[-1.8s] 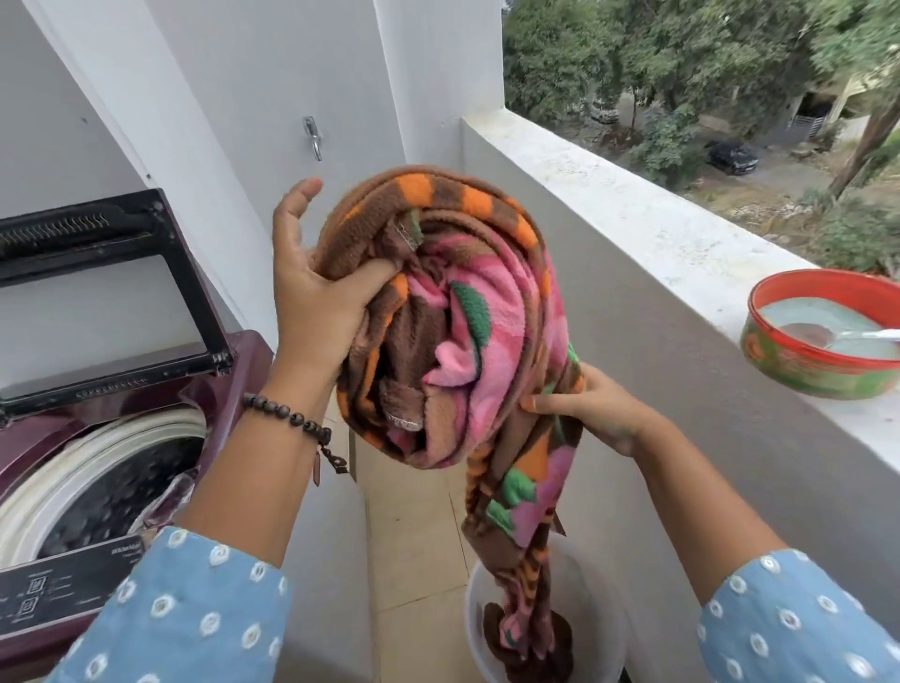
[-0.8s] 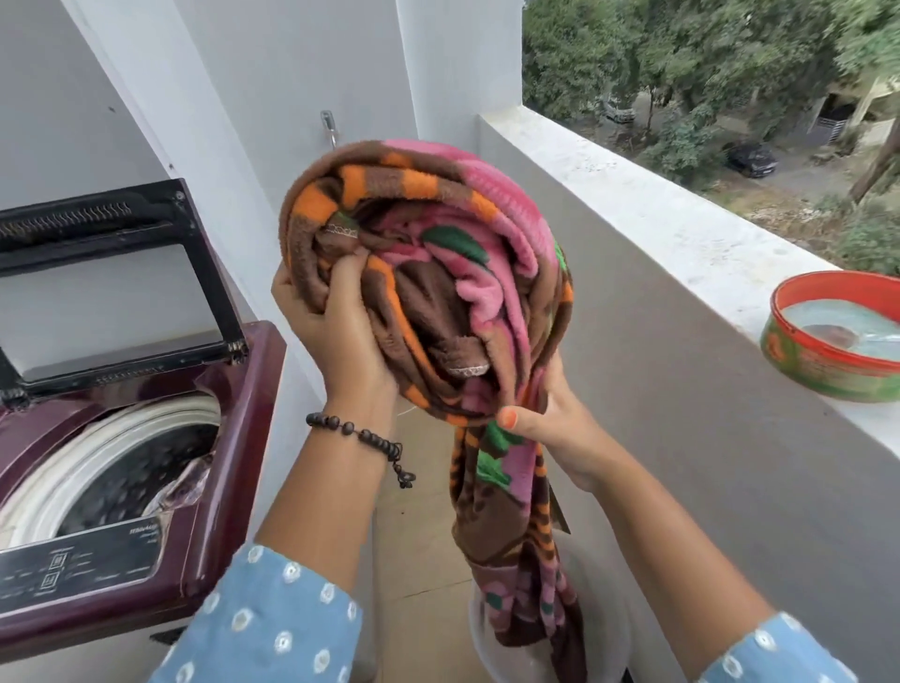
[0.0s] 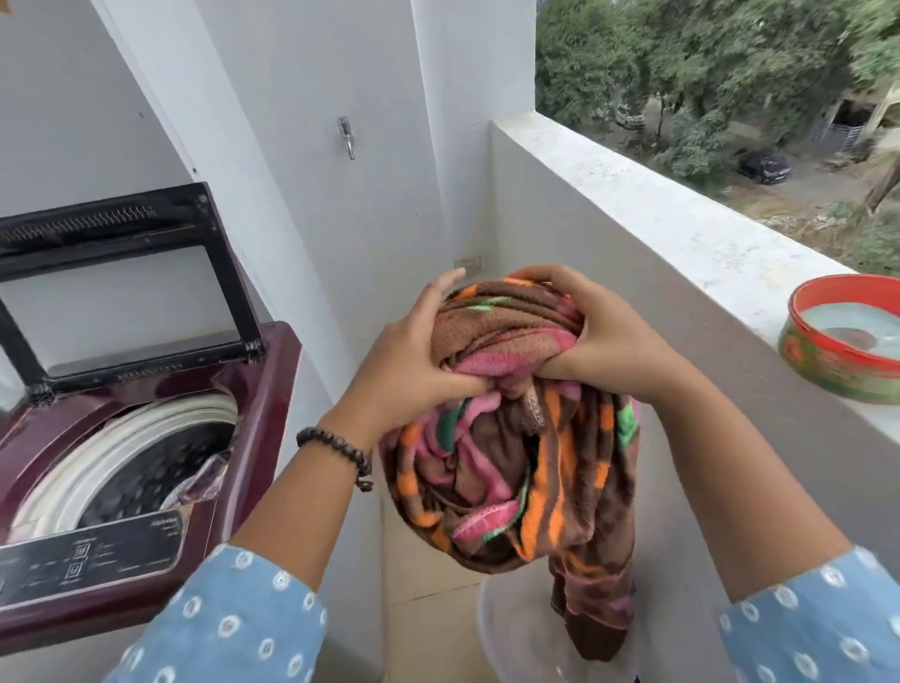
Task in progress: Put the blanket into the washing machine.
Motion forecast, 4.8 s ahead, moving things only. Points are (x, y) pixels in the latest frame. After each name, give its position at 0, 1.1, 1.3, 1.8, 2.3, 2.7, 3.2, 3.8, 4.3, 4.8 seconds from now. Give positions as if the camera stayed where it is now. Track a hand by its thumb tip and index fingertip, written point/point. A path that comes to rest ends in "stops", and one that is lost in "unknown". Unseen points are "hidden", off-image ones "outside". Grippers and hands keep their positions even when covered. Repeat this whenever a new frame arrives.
brown and pink floral blanket: (499, 423) (439, 316) (432, 316) (504, 395) (487, 408) (482, 327) (471, 369) (423, 429) (282, 383) outside
left hand: (499, 392)/(476, 267) (368, 281)/(319, 228) (374, 281)/(326, 249) (466, 350)/(369, 231) (444, 342)/(433, 283) (386, 285)/(359, 255) (388, 356)/(335, 276) (380, 376)/(352, 324) (211, 359)/(179, 330) outside
right hand: (523, 364)/(509, 280) (600, 279)/(596, 246) (489, 383)/(508, 305) (540, 354)/(520, 288) (554, 395)/(557, 299) (580, 376)/(529, 345) (531, 353)/(523, 285) (473, 421)/(444, 306) (374, 400)/(379, 358) (153, 299)/(161, 276)

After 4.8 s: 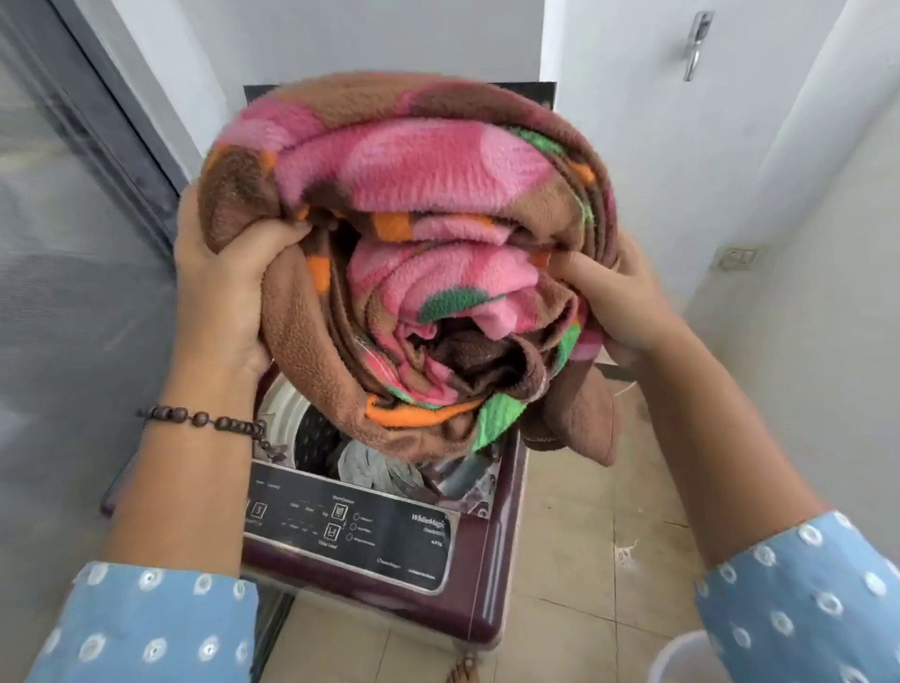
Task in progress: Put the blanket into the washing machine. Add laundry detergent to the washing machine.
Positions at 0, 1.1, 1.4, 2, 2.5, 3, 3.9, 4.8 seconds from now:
brown and pink floral blanket: (415, 268) (359, 431) (361, 438) (379, 449) (375, 448) (380, 432) stops
washing machine lid with window: (527, 93) (527, 93) (527, 93) (527, 93) (527, 93) (527, 93) (527, 93) (365, 191)
left hand: (307, 228)/(271, 197) (328, 403)/(307, 366) (352, 413)/(340, 378) (388, 437)/(393, 395) (387, 441)/(396, 388) (390, 402)/(379, 352) (344, 266)/(336, 198) (352, 152)/(346, 81)
right hand: (539, 267)/(537, 227) (398, 429)/(427, 386) (389, 426)/(403, 386) (423, 419)/(413, 397) (413, 411)/(411, 386) (386, 375)/(404, 347) (357, 233)/(381, 196) (369, 129)/(390, 78)

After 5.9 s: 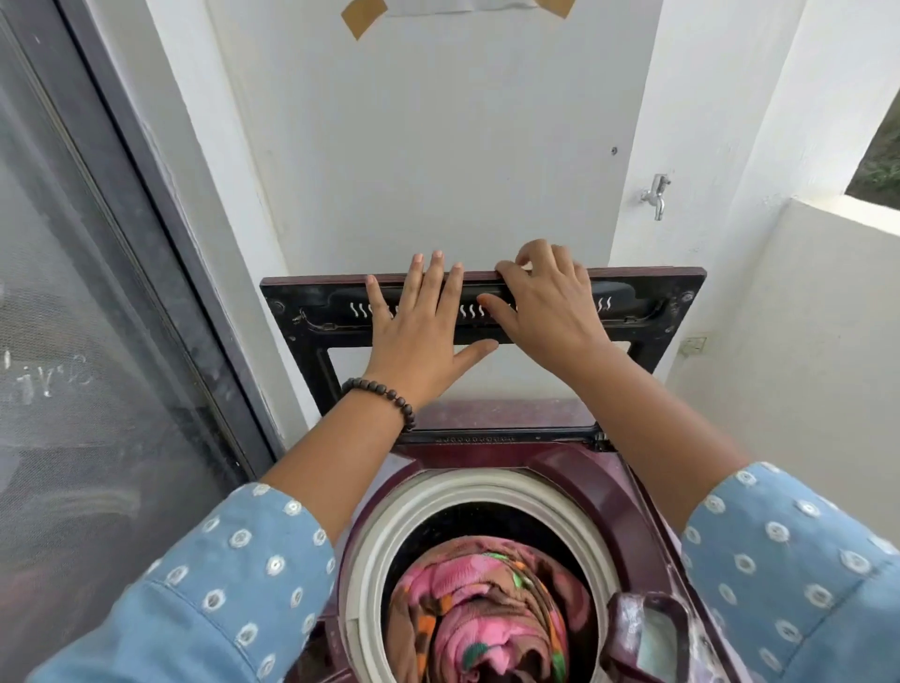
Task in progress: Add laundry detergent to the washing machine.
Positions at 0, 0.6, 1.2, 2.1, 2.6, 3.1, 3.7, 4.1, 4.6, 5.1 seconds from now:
washing machine lid with window: (485, 359) (479, 425) (471, 475) (477, 397) (478, 354) (476, 359) (477, 365) (472, 358) (450, 344) (450, 344)
left hand: (495, 333)/(454, 259) (512, 550)/(454, 442) outside/(455, 588) (508, 466)/(454, 381) (476, 293)/(452, 246) (468, 265)/(453, 236) (462, 264)/(451, 241) (465, 273)/(449, 232) (579, 333)/(558, 275) outside
right hand: (484, 295)/(506, 276) (519, 455)/(507, 436) (521, 601)/(508, 559) (522, 422)/(510, 378) (488, 292)/(498, 249) (475, 269)/(490, 235) (475, 268)/(492, 241) (472, 275)/(491, 230) (587, 322)/(615, 262) outside

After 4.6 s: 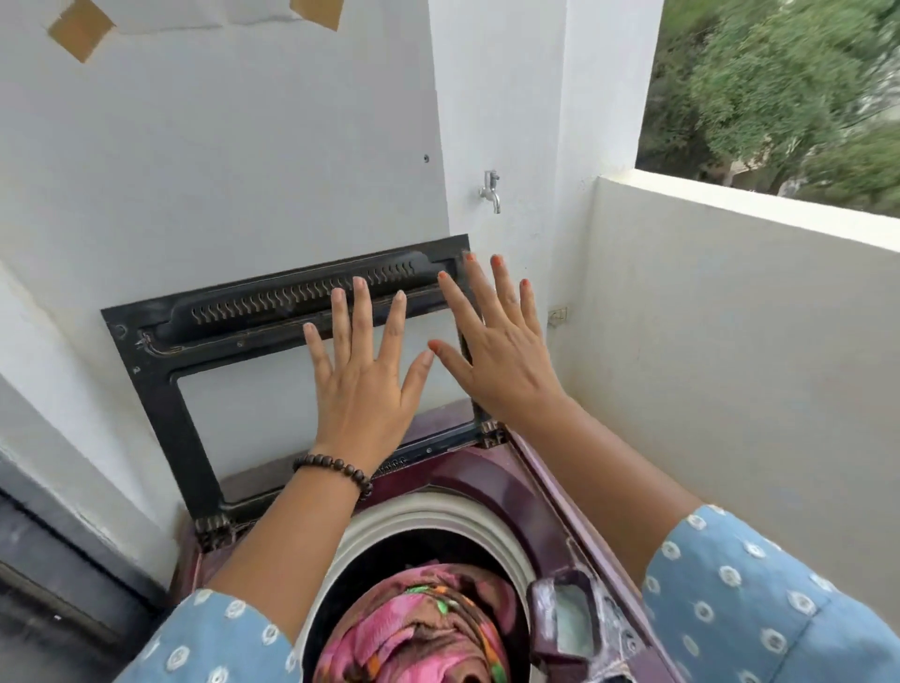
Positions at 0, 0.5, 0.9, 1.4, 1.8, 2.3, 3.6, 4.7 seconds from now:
red and green detergent tub: hidden outside outside outside outside outside outside (606, 655)
metal spoon: hidden outside outside outside outside outside outside (655, 647)
left hand: (427, 350)/(395, 295) outside outside outside outside outside outside outside/(557, 580)
right hand: (433, 336)/(446, 271) outside outside outside outside outside outside (648, 579)/(654, 619)

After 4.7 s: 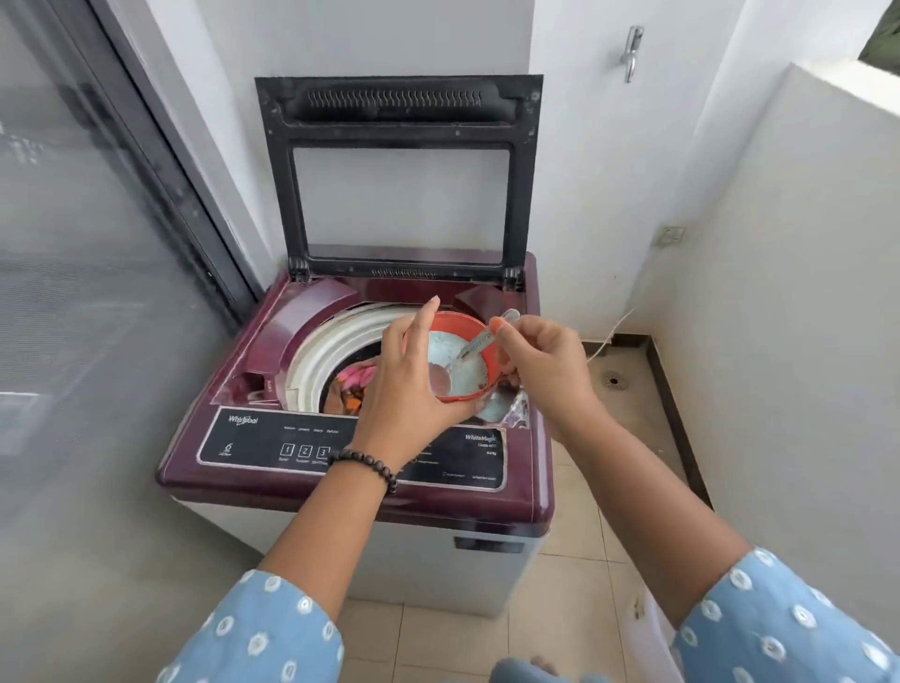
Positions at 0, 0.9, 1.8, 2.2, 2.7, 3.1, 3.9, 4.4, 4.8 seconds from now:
red and green detergent tub: (453, 359) (454, 326) (418, 337) (432, 352) (433, 360) (427, 362) (436, 367) stops
metal spoon: (471, 348) (484, 299) (420, 332) (443, 352) (485, 368) (506, 391) (481, 383) (475, 384) (464, 358)
left hand: (489, 400)/(436, 298) (489, 357)/(430, 266) (437, 376)/(410, 270) (441, 392)/(425, 289) (439, 398)/(426, 302) (434, 398)/(420, 306) (436, 404)/(432, 311) stops
right hand: (494, 321)/(492, 353) (509, 293)/(495, 298) (466, 334)/(445, 333) (492, 365)/(471, 357) (535, 389)/(515, 376) (553, 407)/(534, 397) (494, 394)/(497, 391) (479, 399)/(480, 399) (508, 371)/(491, 360)

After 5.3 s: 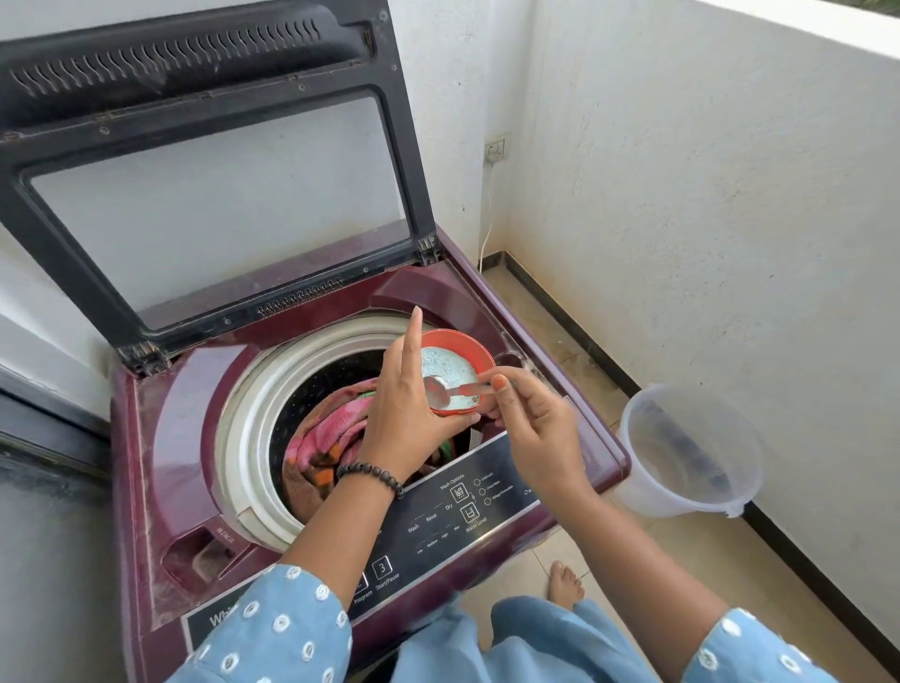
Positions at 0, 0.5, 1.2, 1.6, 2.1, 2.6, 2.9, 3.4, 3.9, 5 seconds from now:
red and green detergent tub: (450, 372) (453, 377) (450, 384) (453, 387) (465, 386) (443, 382) (439, 387) (439, 392) (453, 383) (742, 302)
metal spoon: (461, 390) (468, 393) (455, 399) (474, 391) (488, 389) (544, 368) (518, 375) (507, 368) (461, 390) (762, 306)
left hand: (485, 411)/(413, 306) (481, 418)/(415, 313) (484, 421)/(406, 318) (483, 430)/(405, 325) (492, 426)/(419, 322) (471, 422)/(400, 319) (467, 426)/(398, 325) (470, 429)/(396, 330) (483, 426)/(407, 318) (783, 356)/(705, 199)
right hand: (498, 379)/(481, 375) (520, 379)/(494, 380) (495, 389)/(472, 388) (529, 385)/(504, 383) (542, 386)/(519, 382) (592, 363)/(573, 361) (536, 387)/(527, 375) (548, 375)/(533, 369) (509, 375)/(489, 378) (755, 312)/(792, 262)

